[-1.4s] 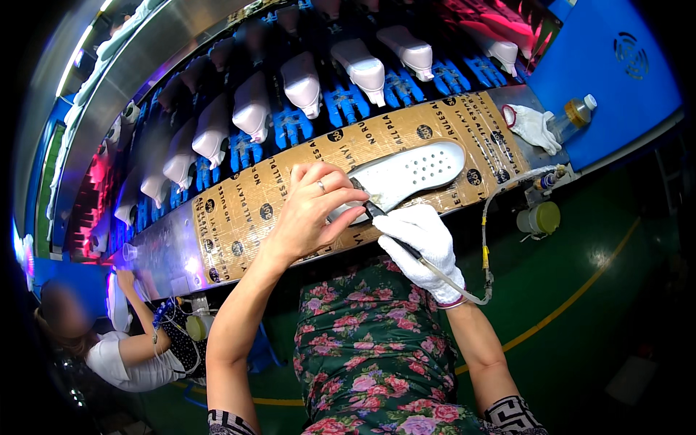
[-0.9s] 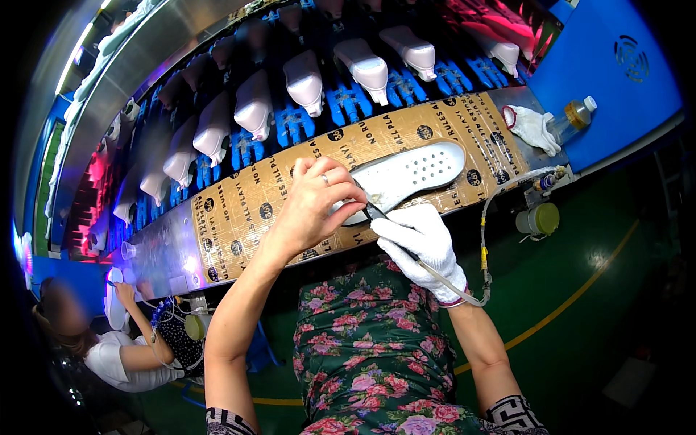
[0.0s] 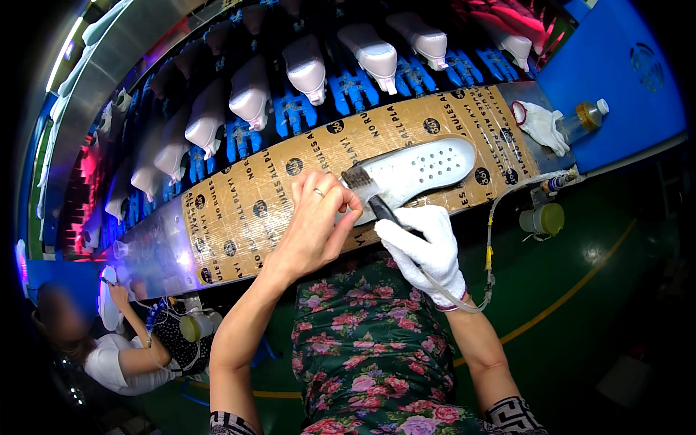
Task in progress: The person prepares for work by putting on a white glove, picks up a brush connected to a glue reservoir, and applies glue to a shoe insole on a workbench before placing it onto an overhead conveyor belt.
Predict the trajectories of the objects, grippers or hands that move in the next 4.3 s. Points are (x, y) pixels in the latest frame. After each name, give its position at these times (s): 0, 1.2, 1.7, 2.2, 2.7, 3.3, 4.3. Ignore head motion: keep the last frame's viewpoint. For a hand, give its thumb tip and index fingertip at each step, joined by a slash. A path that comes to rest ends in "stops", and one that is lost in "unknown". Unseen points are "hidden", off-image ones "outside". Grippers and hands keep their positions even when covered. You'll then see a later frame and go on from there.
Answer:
black glue brush with hose: (382, 210) (381, 215) (383, 217) (399, 205) (408, 203) (405, 197) (421, 198)
left hand: (352, 209)/(350, 207) (363, 210)/(362, 202) (362, 208)/(363, 202) (335, 201)/(337, 204) (343, 196)/(352, 193) (359, 212)/(358, 202) (351, 200)/(343, 202)
right hand: (390, 240)/(383, 229) (393, 243)/(385, 232) (394, 245)/(385, 233) (402, 233)/(402, 218) (409, 231)/(413, 213) (410, 227)/(416, 210) (443, 212)/(439, 203)

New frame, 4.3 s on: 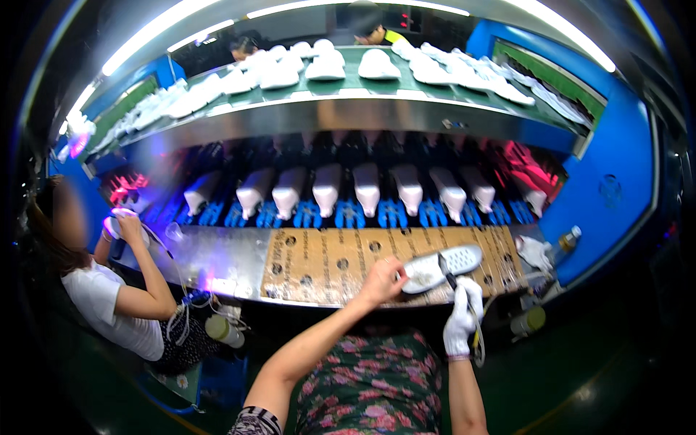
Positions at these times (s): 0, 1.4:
left hand: (404, 276)/(399, 275) (237, 82)/(228, 77)
right hand: (462, 288)/(460, 283) (452, 282)/(449, 274)

